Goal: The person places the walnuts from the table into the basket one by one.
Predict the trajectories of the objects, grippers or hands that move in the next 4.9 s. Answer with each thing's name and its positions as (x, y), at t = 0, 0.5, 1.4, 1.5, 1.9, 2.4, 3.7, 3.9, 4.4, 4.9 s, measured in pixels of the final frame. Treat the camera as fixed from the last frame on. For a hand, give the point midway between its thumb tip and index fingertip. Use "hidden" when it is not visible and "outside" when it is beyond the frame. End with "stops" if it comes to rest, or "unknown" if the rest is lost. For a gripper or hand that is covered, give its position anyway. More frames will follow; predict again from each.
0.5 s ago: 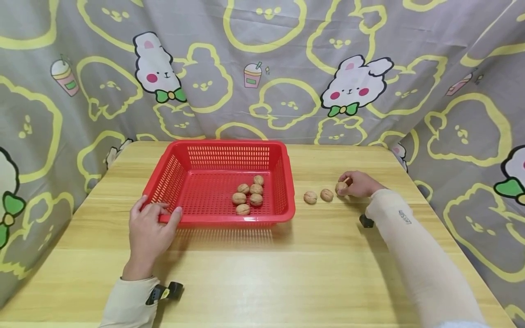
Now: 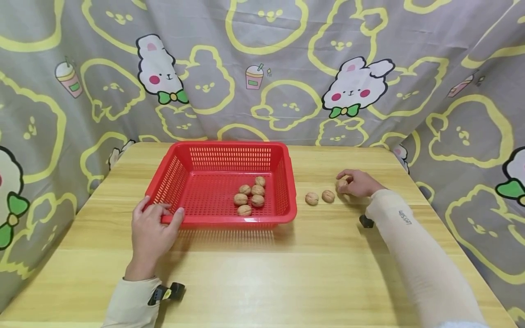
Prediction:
walnut: (342, 186) (341, 177) (327, 161) (324, 160) (312, 151) (290, 148) (255, 158) (251, 162) (249, 172) (247, 179)
right hand: (339, 185) (338, 176) (323, 160) (320, 159) (306, 154) (285, 149) (250, 158) (247, 162) (244, 172) (243, 181)

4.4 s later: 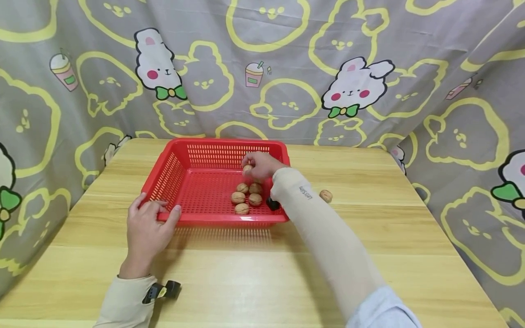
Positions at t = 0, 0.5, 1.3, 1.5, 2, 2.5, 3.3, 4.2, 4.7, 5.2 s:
walnut: (248, 170) (245, 178) (246, 181) stops
walnut: (326, 196) (326, 196) (326, 196) (326, 196) (326, 196) (326, 196) hidden (326, 195) (326, 192) (325, 183)

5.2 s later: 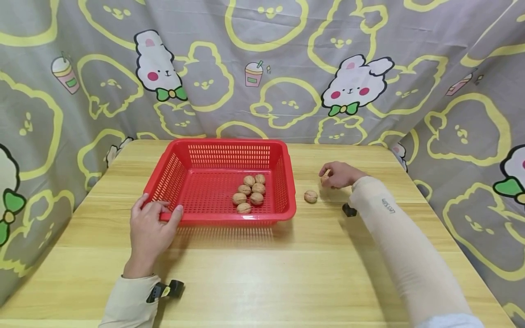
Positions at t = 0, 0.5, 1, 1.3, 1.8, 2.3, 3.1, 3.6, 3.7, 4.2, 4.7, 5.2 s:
walnut: (326, 181) (317, 167) (305, 156) (295, 151) (278, 145) (258, 150) (239, 166) (234, 176) (234, 178) (234, 181) (232, 188) (234, 189)
right hand: (324, 180) (315, 169) (302, 158) (291, 153) (273, 146) (252, 151) (235, 166) (230, 177) (230, 180) (229, 183) stops

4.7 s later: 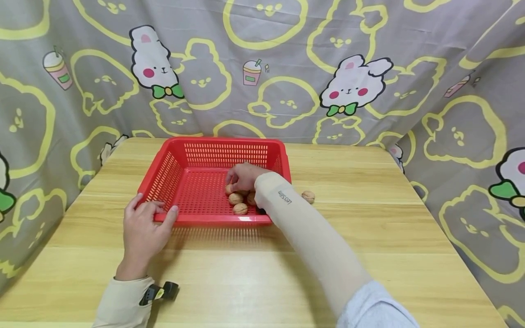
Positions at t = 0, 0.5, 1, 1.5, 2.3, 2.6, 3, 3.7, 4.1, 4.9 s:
walnut: (308, 197) (308, 197) (308, 197) (308, 197) (308, 197) (308, 197) (308, 193) (309, 169) (301, 155) (267, 145)
right hand: (227, 189) (225, 186) (226, 155) (263, 151) (304, 186) (303, 194) (304, 191) (304, 168) (296, 153) (261, 143)

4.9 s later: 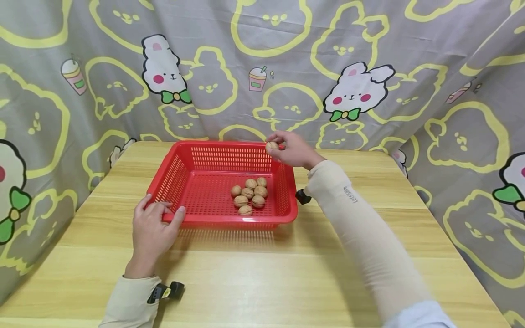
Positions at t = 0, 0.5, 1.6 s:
walnut: (272, 148) (257, 152) (239, 182)
right hand: (266, 147) (253, 151) (233, 183)

